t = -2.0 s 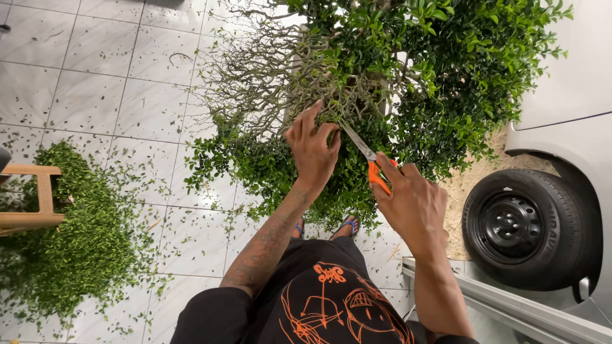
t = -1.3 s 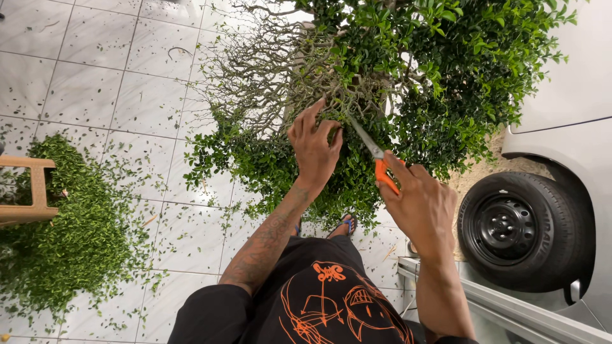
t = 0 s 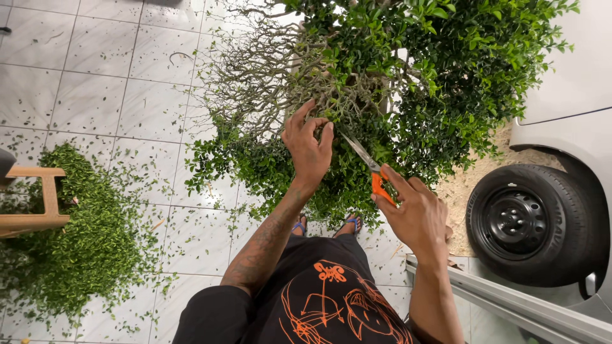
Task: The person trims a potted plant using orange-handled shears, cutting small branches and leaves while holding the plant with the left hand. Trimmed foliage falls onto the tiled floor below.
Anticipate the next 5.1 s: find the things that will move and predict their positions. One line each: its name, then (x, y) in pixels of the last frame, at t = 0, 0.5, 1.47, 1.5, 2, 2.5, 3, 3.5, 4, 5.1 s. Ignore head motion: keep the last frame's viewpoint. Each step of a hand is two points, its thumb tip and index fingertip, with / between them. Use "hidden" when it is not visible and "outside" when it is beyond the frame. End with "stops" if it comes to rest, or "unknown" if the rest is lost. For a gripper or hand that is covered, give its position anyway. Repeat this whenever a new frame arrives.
right hand: (379, 195)/(385, 167) (366, 190)/(376, 163) (377, 188)/(381, 161) (377, 188)/(381, 161) (374, 184)/(379, 157) (380, 194)/(387, 167) (372, 186)/(379, 164) (378, 188)/(385, 162) (378, 189)/(381, 165) (373, 195)/(375, 174)

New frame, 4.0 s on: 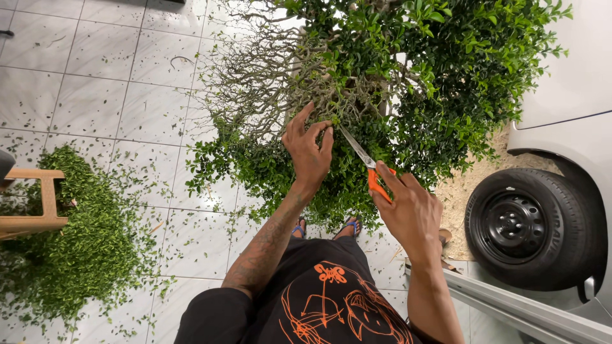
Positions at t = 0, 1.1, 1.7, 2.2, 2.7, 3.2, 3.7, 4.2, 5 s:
orange-handled shears: (371, 164) (368, 173) (363, 169) (361, 165) (371, 168) (369, 170) (368, 168) (372, 175) (439, 218)
left hand: (327, 127)/(330, 125) (323, 128)/(327, 125) (323, 127)/(327, 126) (325, 127)/(327, 126) (326, 126)/(329, 124) (330, 129)/(332, 127) (330, 130)/(332, 126) (333, 132)/(332, 127) (374, 176)/(371, 162)
right hand: (376, 190)/(380, 167) (372, 196)/(374, 175) (361, 193)/(369, 174) (358, 189)/(366, 167) (366, 200)/(377, 175) (369, 198)/(378, 172) (368, 194)/(376, 171) (372, 204)/(381, 178) (435, 244)/(438, 216)

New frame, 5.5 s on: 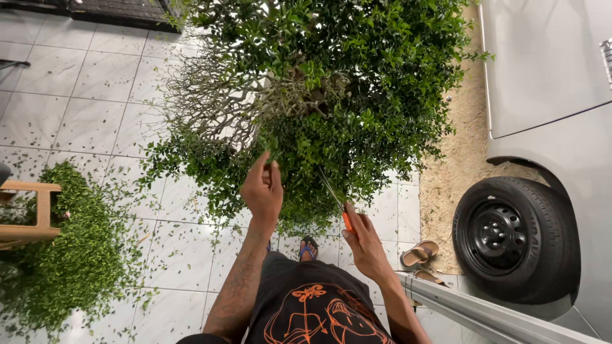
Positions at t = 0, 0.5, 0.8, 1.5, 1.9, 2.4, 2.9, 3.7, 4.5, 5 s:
orange-handled shears: (342, 207) (333, 196) (330, 210) (337, 213) (337, 195) (328, 176) (314, 163) (317, 166) (303, 161) (305, 163)
left hand: (274, 165)/(269, 153) (299, 150)/(292, 131) (296, 146)/(291, 133) (292, 153)/(276, 136) (254, 150)/(240, 134) (274, 133)/(267, 122) (274, 142)/(274, 137) stops
right hand: (345, 231)/(348, 204) (334, 217)/(337, 192) (335, 230)/(336, 203) (341, 229)/(340, 203) (334, 214)/(339, 193) (324, 197)/(335, 174) (311, 184)/(324, 159) (314, 188)/(327, 161) (304, 180)/(311, 156) (305, 184)/(312, 159)

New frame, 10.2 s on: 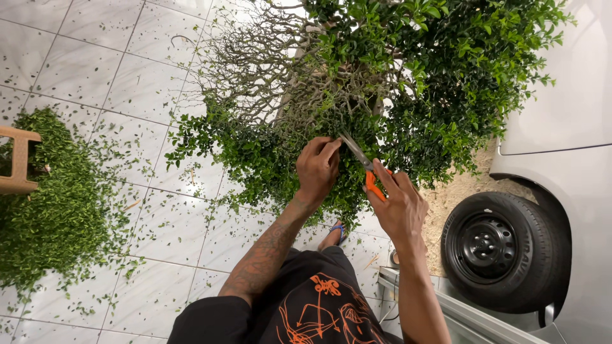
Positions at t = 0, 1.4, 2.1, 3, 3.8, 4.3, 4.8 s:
right hand: (370, 189)/(378, 162) (372, 190)/(381, 166) (381, 195)/(385, 169) (377, 195)/(382, 169) (380, 194)/(380, 166) (372, 184)/(375, 157) (380, 182)/(377, 156)

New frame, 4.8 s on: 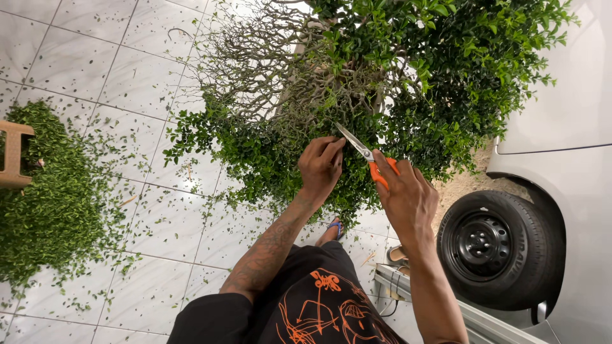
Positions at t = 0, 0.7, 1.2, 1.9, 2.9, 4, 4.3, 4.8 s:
orange-handled shears: (369, 156) (382, 171) (373, 169) (380, 171) (386, 170) (371, 174) (374, 183) (369, 177)
right hand: (381, 182)/(378, 155) (390, 196)/(393, 170) (380, 192)/(380, 166) (390, 196)/(389, 170) (392, 193)/(396, 167) (368, 200)/(381, 173) (366, 210)/(381, 184) (359, 202)/(375, 176)

